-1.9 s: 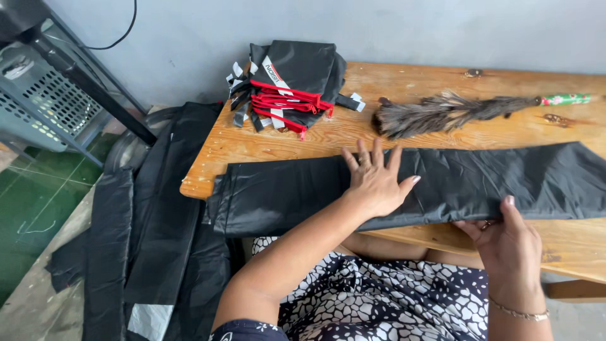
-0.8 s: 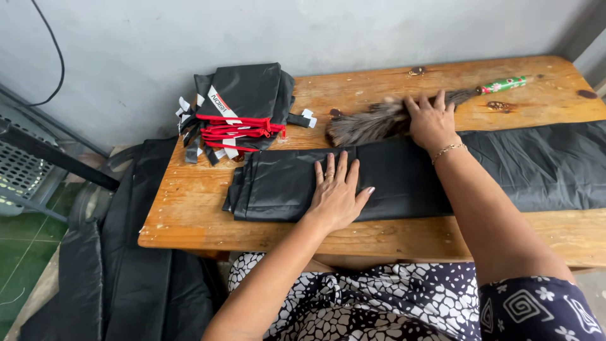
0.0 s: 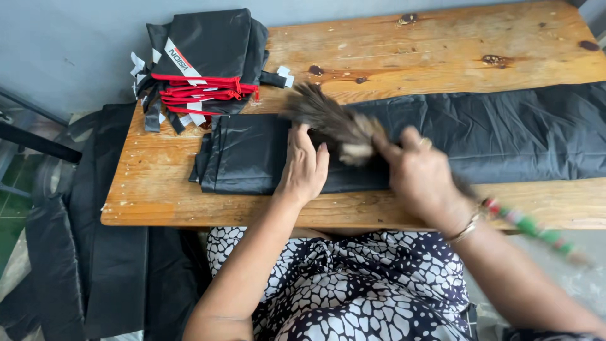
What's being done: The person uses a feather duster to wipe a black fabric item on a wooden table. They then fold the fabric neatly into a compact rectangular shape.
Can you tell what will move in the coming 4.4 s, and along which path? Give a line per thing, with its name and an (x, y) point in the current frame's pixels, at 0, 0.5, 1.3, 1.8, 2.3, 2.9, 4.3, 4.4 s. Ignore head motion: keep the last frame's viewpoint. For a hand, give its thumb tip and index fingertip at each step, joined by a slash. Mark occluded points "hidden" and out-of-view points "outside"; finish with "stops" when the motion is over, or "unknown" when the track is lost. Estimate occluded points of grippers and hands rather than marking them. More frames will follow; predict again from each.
black folded fabric with red trim: (426, 128) (417, 149) (422, 145) (371, 178) (351, 156) (341, 158) (334, 169) (335, 168)
feather duster with green handle: (388, 152) (515, 146) (388, 170) (404, 158) (493, 122) (513, 115) (447, 98) (424, 86)
left hand: (323, 146)/(310, 121) (334, 157)/(324, 129) (337, 162)/(321, 134) (341, 161)/(323, 125) (324, 160)/(305, 127) (319, 162)/(309, 129) (338, 160)/(318, 127) (338, 159)/(318, 130)
right hand: (401, 158)/(376, 135) (515, 160)/(505, 137) (397, 191)/(382, 166) (415, 174)/(401, 147) (495, 143)/(486, 122) (515, 138)/(506, 113) (447, 120)/(467, 120) (432, 100)/(445, 100)

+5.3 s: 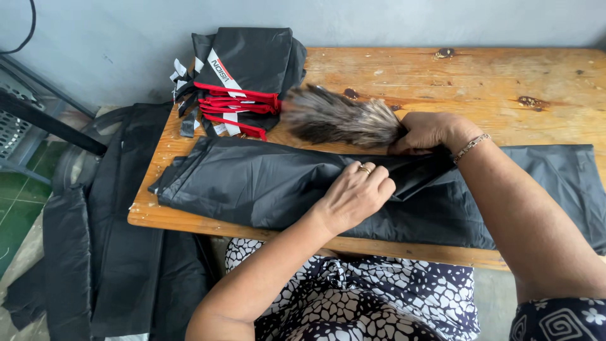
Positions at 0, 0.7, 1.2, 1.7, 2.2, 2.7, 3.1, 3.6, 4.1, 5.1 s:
black folded fabric with red trim: (398, 204) (422, 187) (408, 160) (406, 149) (403, 162) (413, 144) (398, 153) (401, 153) (397, 156) (381, 159)
feather duster with green handle: (396, 131) (436, 121) (461, 71) (451, 84) (440, 148) (390, 149) (437, 130) (512, 122) (446, 120) (403, 136)
left hand: (382, 183)/(379, 191) (393, 173)/(410, 153) (404, 209)/(412, 209) (395, 174)/(375, 157) (368, 143)/(358, 120) (368, 147)/(356, 122) (371, 148)/(357, 120) (370, 147)/(354, 118) (362, 138)/(341, 113) (364, 140)/(346, 115)
right hand: (393, 155)/(406, 155) (432, 145)/(448, 133) (447, 88)/(473, 77) (430, 91)/(468, 57) (440, 163)/(441, 150) (390, 162)/(390, 151) (439, 136)/(441, 150) (514, 142)/(511, 142) (446, 128)/(449, 135) (403, 141)/(406, 142)

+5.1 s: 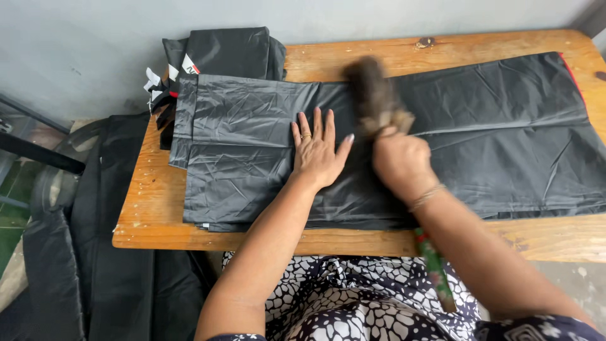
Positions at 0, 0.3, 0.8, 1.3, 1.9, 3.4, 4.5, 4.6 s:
black folded fabric with red trim: (369, 156) (389, 152) (388, 156) (391, 153) (391, 187) (383, 129) (376, 159) (376, 159)
feather duster with green handle: (390, 131) (516, 122) (447, 134) (361, 163) (412, 167) (353, 135) (450, 122) (453, 121)
left hand: (350, 138)/(331, 114) (353, 143)/(337, 115) (350, 144)/(334, 119) (343, 132)/(322, 114) (388, 187)/(369, 148) (365, 163)/(329, 126) (341, 92)/(333, 84) (347, 92)/(331, 86)
right hand: (391, 136)/(393, 137) (513, 138)/(515, 141) (447, 142)/(449, 143) (358, 175)/(359, 164) (411, 184)/(410, 163) (344, 161)/(340, 141) (446, 143)/(447, 126) (447, 140)/(451, 127)

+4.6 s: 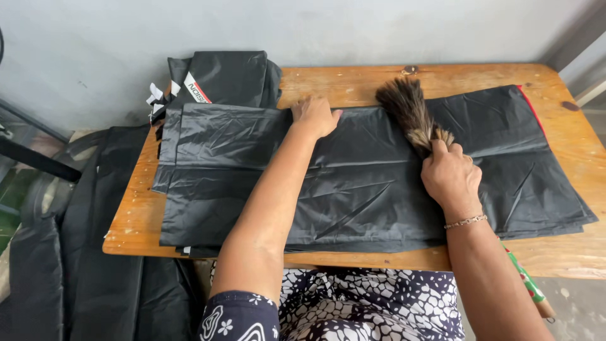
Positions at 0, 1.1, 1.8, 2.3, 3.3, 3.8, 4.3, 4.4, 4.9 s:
black folded fabric with red trim: (365, 175) (339, 216) (346, 214) (342, 213) (347, 213) (339, 215) (344, 218) (350, 210) (350, 213)
feather duster with green handle: (436, 142) (389, 163) (397, 159) (402, 149) (473, 119) (459, 124) (457, 124) (424, 133) (455, 139)
left hand: (338, 113)/(324, 106) (360, 152)/(341, 118) (368, 164)/(356, 141) (372, 160)/(358, 138) (372, 159)/(358, 137) (372, 166)/(357, 143) (356, 193)/(332, 165) (355, 195)/(330, 166) (354, 199)/(329, 168)
right hand: (431, 159)/(435, 148) (396, 185)/(382, 160) (402, 176)/(386, 160) (409, 159)/(392, 148) (476, 138)/(463, 127) (461, 131)/(449, 121) (456, 135)/(457, 130) (425, 145)/(426, 133) (459, 136)/(461, 136)

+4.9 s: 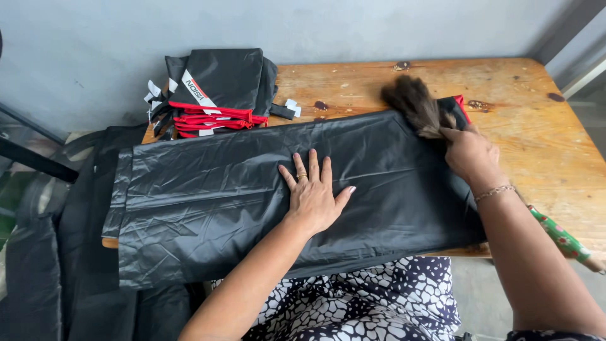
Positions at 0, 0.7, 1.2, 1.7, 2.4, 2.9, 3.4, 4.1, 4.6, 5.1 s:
black folded fabric with red trim: (346, 204) (348, 189) (321, 187) (325, 190) (323, 194) (328, 192) (340, 193) (394, 208) (415, 198) (452, 196)
feather duster with green handle: (447, 131) (400, 156) (452, 136) (399, 169) (439, 157) (361, 163) (460, 142) (412, 158) (346, 207) (393, 180)
left hand: (350, 189)/(325, 160) (353, 194)/(329, 163) (325, 193)/(291, 164) (328, 201)/(285, 159) (331, 207)/(294, 162) (333, 208)/(296, 165) (300, 143)/(298, 128) (328, 141)/(323, 126) (299, 143)/(286, 128) (297, 143)/(285, 129)
right hand: (451, 128)/(452, 127) (411, 164)/(398, 153) (458, 155)/(445, 135) (406, 178)/(393, 170) (446, 172)/(430, 157) (366, 174)/(347, 155) (467, 163)/(454, 143) (419, 166)/(409, 158) (354, 223)/(339, 209) (398, 192)/(390, 184)

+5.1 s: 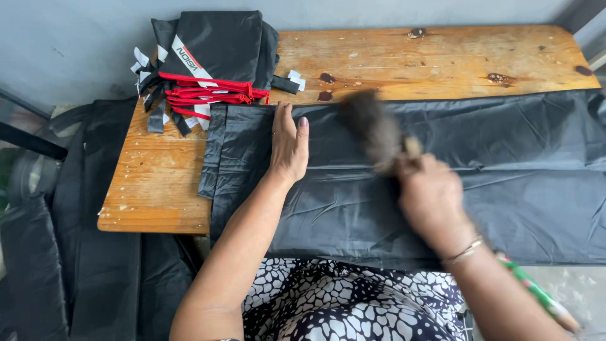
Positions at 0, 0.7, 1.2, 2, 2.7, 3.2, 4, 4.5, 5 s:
black folded fabric with red trim: (469, 180) (424, 184) (423, 180) (435, 214) (440, 174) (464, 177) (445, 175) (428, 177) (423, 179)
feather duster with green handle: (405, 161) (472, 139) (448, 119) (376, 150) (335, 129) (372, 126) (391, 137) (492, 122) (489, 117)
left hand: (303, 120)/(289, 104) (333, 175)/(314, 143) (346, 168)/(310, 139) (354, 196)/(321, 156) (358, 203)/(330, 149) (357, 200)/(333, 157) (371, 120)/(341, 97) (362, 129)/(335, 103) (361, 131)/(335, 103)
right hand: (411, 175)/(402, 165) (477, 160)/(466, 136) (452, 138)/(442, 115) (388, 154)/(371, 150) (341, 136)/(325, 134) (377, 136)/(362, 127) (397, 152)/(390, 139) (494, 143)/(487, 134) (489, 131)/(488, 132)

